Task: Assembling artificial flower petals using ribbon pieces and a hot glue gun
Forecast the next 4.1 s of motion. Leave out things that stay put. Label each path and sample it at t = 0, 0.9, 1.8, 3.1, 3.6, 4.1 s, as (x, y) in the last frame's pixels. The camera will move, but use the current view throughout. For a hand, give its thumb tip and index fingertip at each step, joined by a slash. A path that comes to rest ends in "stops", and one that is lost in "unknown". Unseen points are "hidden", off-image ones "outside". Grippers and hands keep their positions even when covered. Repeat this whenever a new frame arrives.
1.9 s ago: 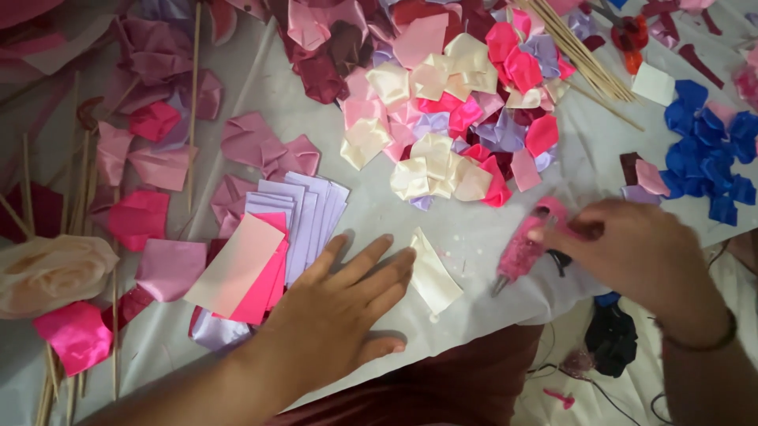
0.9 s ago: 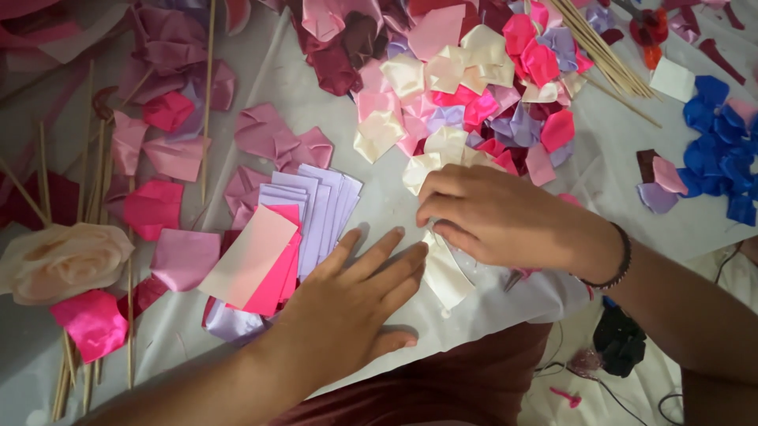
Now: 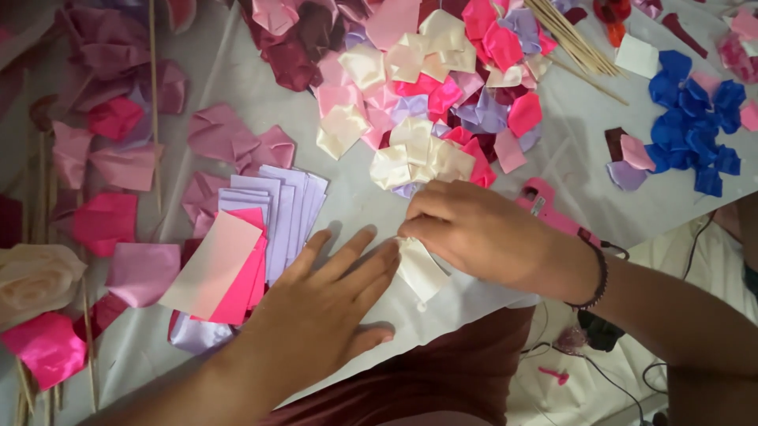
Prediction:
cream satin ribbon piece: (422, 270) (421, 272) (421, 271) (421, 268) (416, 268) (410, 252)
left hand: (395, 333)/(394, 256) (394, 333)/(394, 260) (394, 334)/(396, 262) (395, 334)/(396, 260) (397, 331)/(405, 245) (399, 332)/(420, 258)
right hand: (423, 228)/(408, 233) (420, 241)/(409, 241) (442, 234)/(414, 237) (460, 224)/(435, 220) (433, 294)/(446, 285) (426, 268)/(426, 265)

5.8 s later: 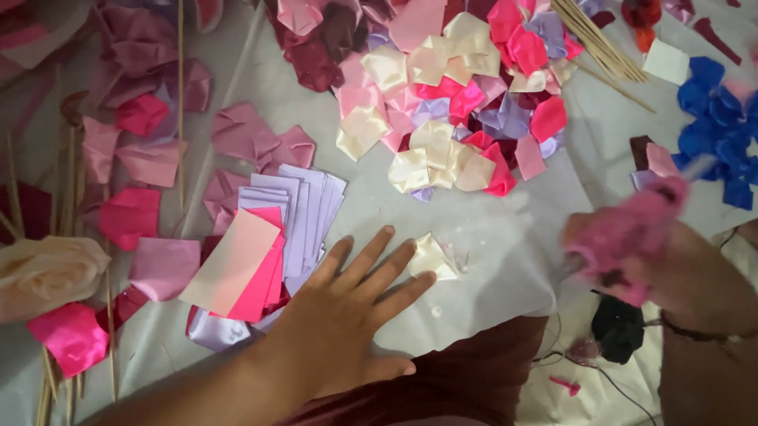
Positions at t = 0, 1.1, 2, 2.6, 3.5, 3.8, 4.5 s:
pink hot glue gun: (630, 225) (528, 243) (577, 202) (546, 203) stops
right hand: (648, 235)/(587, 259) (504, 265)/(550, 275) (565, 198)/(568, 246) (454, 290)/(470, 273) (431, 266)/(451, 253) (438, 261)/(464, 234) (442, 223)/(445, 209)

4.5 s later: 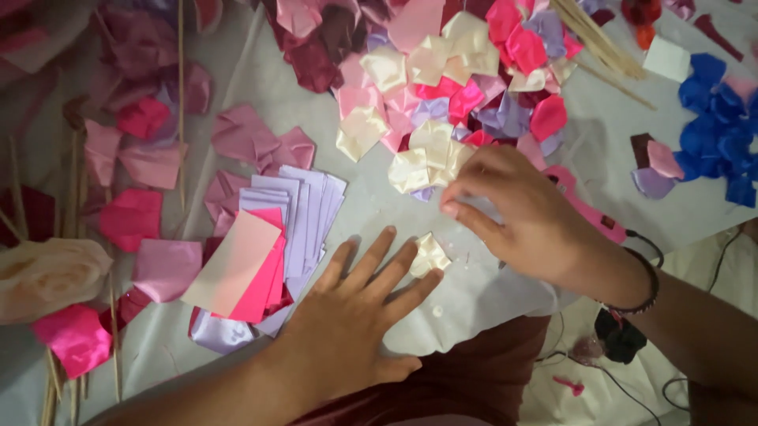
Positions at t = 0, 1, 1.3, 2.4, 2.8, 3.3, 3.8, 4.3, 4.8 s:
cream satin ribbon piece: (430, 256) (480, 73) (460, 115) stops
cream satin ribbon piece: (232, 262) (232, 262) (232, 262) (230, 264) (346, 195) (431, 273) (434, 274) stops
left hand: (418, 365)/(438, 271) (421, 368)/(456, 284) (418, 367)/(453, 282) (422, 360)/(446, 281) (426, 365)/(432, 271) (404, 267)/(380, 240) (398, 264)/(412, 239) (383, 272)/(414, 244) (374, 265)/(408, 259)
right hand: (445, 219)/(448, 205) (485, 69)/(497, 76) (500, 19)/(493, 23) (255, 227)/(269, 224) (388, 157)/(395, 173) (417, 235)/(416, 239) (418, 231)/(416, 236) (423, 224)/(419, 235) (451, 219)/(431, 222)

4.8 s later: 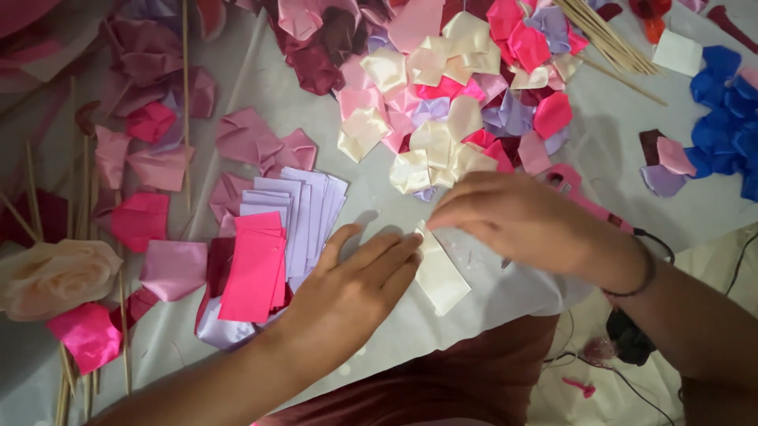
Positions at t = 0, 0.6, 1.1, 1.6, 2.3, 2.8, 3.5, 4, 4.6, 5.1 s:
pink hot glue gun: (564, 185) (564, 185) (564, 185) (564, 185) (620, 195) (575, 206) (517, 232) (519, 232) (531, 226) (557, 196)
left hand: (375, 267)/(409, 261) (378, 272)/(415, 253) (361, 270)/(408, 256) (390, 378)/(414, 255) stops
right hand: (452, 221)/(432, 224) (451, 302)/(444, 272) (485, 289)/(482, 282) (584, 247)/(588, 198) (632, 236)/(624, 209) (607, 230)/(547, 247) (512, 245)/(533, 269) (509, 246)/(561, 259) (520, 244)/(565, 267) (564, 175)/(604, 220)

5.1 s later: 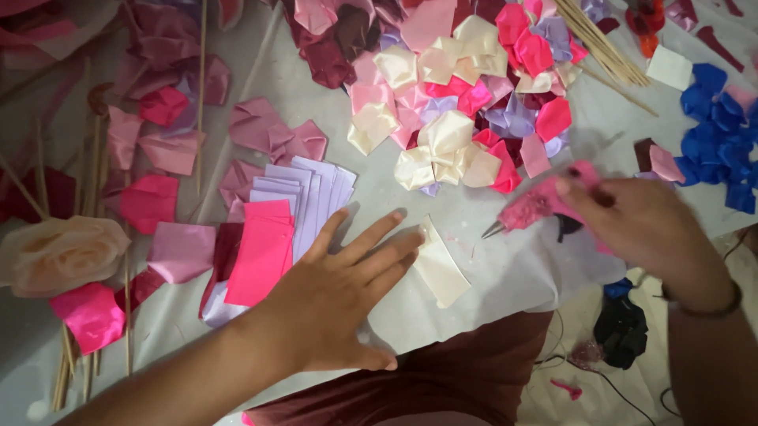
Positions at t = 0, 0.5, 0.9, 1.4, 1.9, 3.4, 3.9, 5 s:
left hand: (394, 369)/(411, 257) (394, 368)/(410, 258) (397, 368)/(411, 258) (398, 369)/(412, 258) (397, 371)/(413, 259) (396, 369)/(413, 255) (395, 369)/(420, 254) (395, 366)/(434, 270)
right hand: (565, 176)/(602, 221) (436, 228)/(422, 216) (432, 229)/(428, 229) (446, 232)/(432, 237) (436, 237)/(437, 238) (443, 245)/(432, 248) (463, 236)/(437, 243) (446, 293)/(458, 298)

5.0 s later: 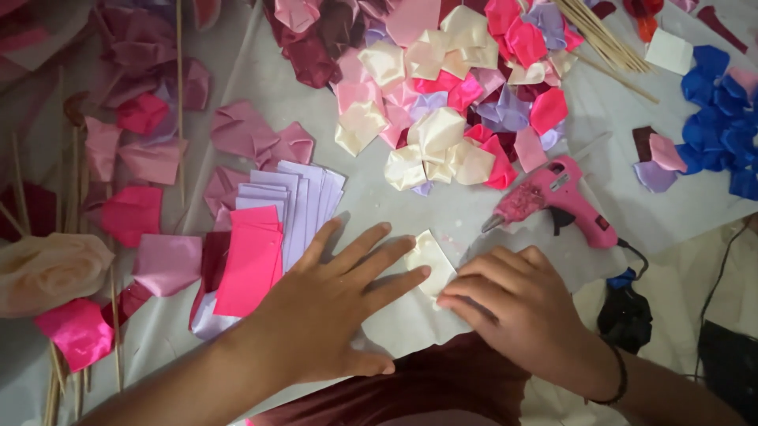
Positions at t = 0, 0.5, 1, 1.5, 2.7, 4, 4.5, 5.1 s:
pink hot glue gun: (553, 191) (553, 191) (553, 191) (553, 191) (570, 214) (536, 233) (548, 211) (553, 194)
right hand: (438, 294)/(451, 299) (433, 305)/(442, 297) (439, 272)/(449, 274) (455, 257)/(472, 247) (595, 255)/(563, 264) (537, 247)/(582, 265) (560, 196)/(555, 260) (458, 297)/(472, 276)

